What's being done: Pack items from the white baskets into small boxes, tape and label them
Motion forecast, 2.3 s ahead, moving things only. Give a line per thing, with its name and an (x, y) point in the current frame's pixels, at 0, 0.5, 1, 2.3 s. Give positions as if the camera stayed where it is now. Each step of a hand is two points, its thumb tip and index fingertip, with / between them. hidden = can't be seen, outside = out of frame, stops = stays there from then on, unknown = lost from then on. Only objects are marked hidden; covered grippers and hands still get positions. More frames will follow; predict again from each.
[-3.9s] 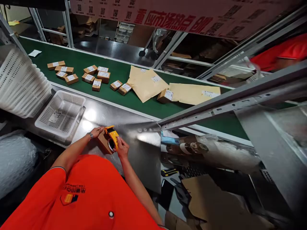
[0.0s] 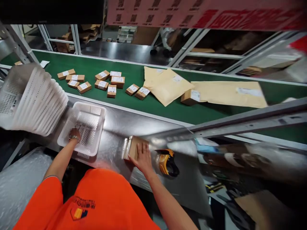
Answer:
white shipping label: (79, 127) (83, 124) (166, 191) (190, 224)
left hand: (78, 136)/(77, 132) (87, 130)/(86, 131) (155, 178)/(150, 178) (166, 210)/(160, 201)
right hand: (129, 155)/(137, 143) (131, 149)/(135, 141) (155, 172)/(142, 166) outside/(173, 220)

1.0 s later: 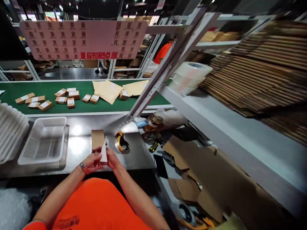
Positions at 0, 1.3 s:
white shipping label: (104, 152) (126, 170)
left hand: (104, 152)/(104, 155) (122, 174)/(118, 171)
right hand: (102, 147)/(98, 148) (130, 179)/(125, 178)

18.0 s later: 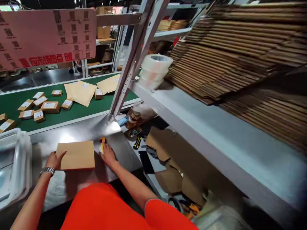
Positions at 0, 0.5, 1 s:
yellow tape dispenser: (103, 145) (109, 145) (91, 140)
larger brown cardboard box: (76, 156) (86, 155) (91, 156)
left hand: (65, 151)/(60, 153) (71, 144)/(73, 149) (80, 139)/(81, 142)
right hand: (101, 152)/(102, 143) (107, 151)/(105, 143) (95, 134)/(94, 138)

